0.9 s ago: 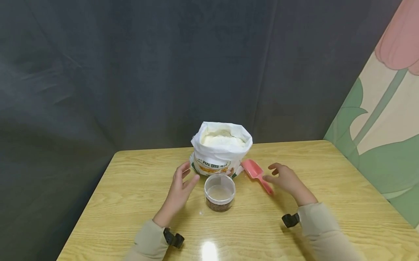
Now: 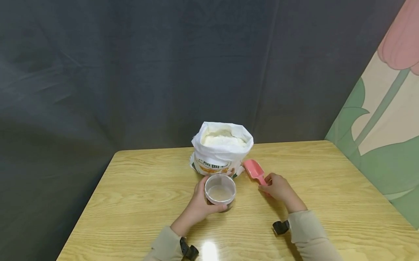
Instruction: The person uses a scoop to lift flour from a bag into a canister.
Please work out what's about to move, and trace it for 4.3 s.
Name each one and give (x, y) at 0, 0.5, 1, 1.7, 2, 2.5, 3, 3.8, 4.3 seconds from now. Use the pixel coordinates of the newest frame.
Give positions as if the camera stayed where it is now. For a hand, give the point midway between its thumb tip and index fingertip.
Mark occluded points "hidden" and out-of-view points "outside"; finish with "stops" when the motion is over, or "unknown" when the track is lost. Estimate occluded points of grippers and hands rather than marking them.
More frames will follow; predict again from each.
pink plastic scoop: (257, 173) (257, 173) (259, 173) (263, 170) (269, 166) (277, 156) (279, 143) (258, 134) (246, 136)
right hand: (268, 185) (268, 186) (269, 179) (279, 169) (286, 165) (300, 154) (305, 141) (278, 129) (262, 132)

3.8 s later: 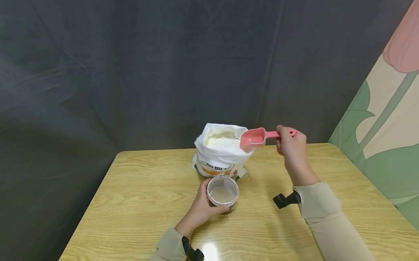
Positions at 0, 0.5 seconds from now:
pink plastic scoop: (262, 136) (250, 138)
right hand: (282, 132) (266, 134)

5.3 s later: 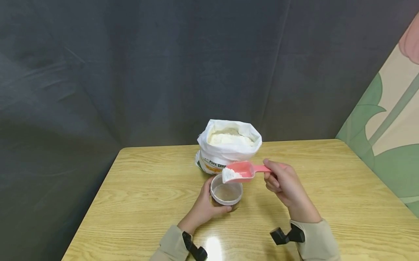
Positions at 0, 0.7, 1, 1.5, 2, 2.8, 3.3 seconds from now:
pink plastic scoop: (248, 170) (243, 177) (241, 179) (239, 180) (239, 182) (240, 182) (243, 179)
right hand: (270, 170) (262, 174) (259, 175) (254, 178) (253, 180) (255, 179) (263, 174)

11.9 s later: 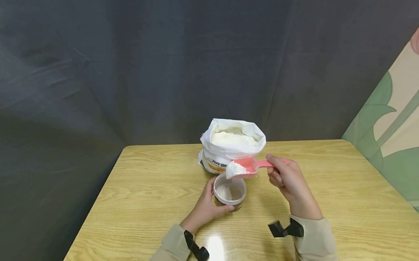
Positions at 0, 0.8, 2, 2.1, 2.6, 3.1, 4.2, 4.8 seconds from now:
pink plastic scoop: (252, 166) (247, 174) (242, 181) (242, 181) (243, 181) (244, 181) (248, 177) (256, 168)
right hand: (274, 164) (265, 170) (256, 176) (255, 176) (256, 177) (258, 176) (266, 172) (277, 164)

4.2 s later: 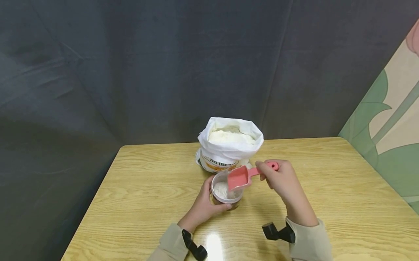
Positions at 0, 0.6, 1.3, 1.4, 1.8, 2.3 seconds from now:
pink plastic scoop: (246, 175) (254, 167) (266, 139) (266, 136) (262, 130) (253, 131)
right hand: (264, 170) (275, 162) (287, 134) (286, 131) (280, 125) (269, 126)

